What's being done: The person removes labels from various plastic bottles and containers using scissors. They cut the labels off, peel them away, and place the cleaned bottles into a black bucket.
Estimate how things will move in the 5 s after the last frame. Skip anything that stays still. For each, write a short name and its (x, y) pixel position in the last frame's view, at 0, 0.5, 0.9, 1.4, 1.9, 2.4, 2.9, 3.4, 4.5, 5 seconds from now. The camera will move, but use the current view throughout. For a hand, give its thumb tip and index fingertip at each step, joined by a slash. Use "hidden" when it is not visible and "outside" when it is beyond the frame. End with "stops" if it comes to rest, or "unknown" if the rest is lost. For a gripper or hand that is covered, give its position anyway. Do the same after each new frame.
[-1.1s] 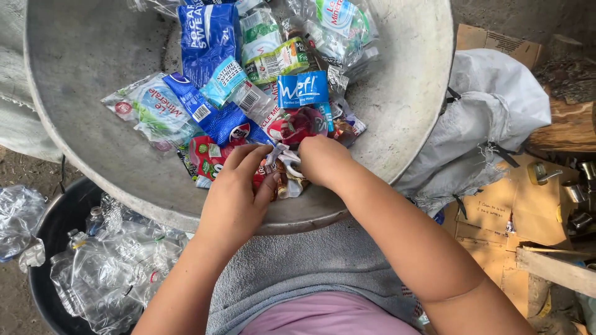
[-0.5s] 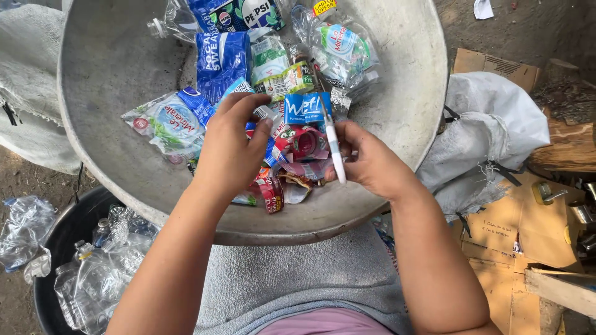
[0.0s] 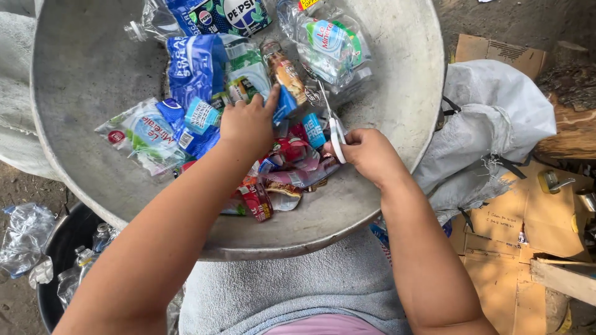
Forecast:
white-handled scissors: (333, 126) (317, 138) (329, 117) (336, 110) (288, 244) (269, 255) (274, 242) (276, 232) (301, 214) hidden
small bottle with brown label: (283, 71) (290, 76) (287, 71) (281, 81) (179, 172) (137, 215) (139, 245) (147, 240) (145, 195) (195, 190)
blue Wet! label: (283, 102) (255, 106) (233, 108) hidden hidden hidden hidden hidden hidden hidden
left hand: (267, 125)/(274, 88) (273, 78)/(269, 76) (311, 98)/(269, 75) (282, 72)/(273, 93) (201, 186)/(193, 149) (188, 200)/(186, 170) (185, 206)/(185, 179) (197, 205)/(187, 176) (212, 185)/(203, 164) (244, 194)/(229, 166)
right hand: (323, 150)/(335, 152) (327, 158)/(333, 158) (326, 141)/(342, 140) (322, 137)/(327, 127) (310, 303)/(291, 258) (287, 300)/(276, 264) (293, 284)/(285, 258) (283, 265)/(286, 257) (315, 200)/(297, 190) (254, 210)/(249, 205)

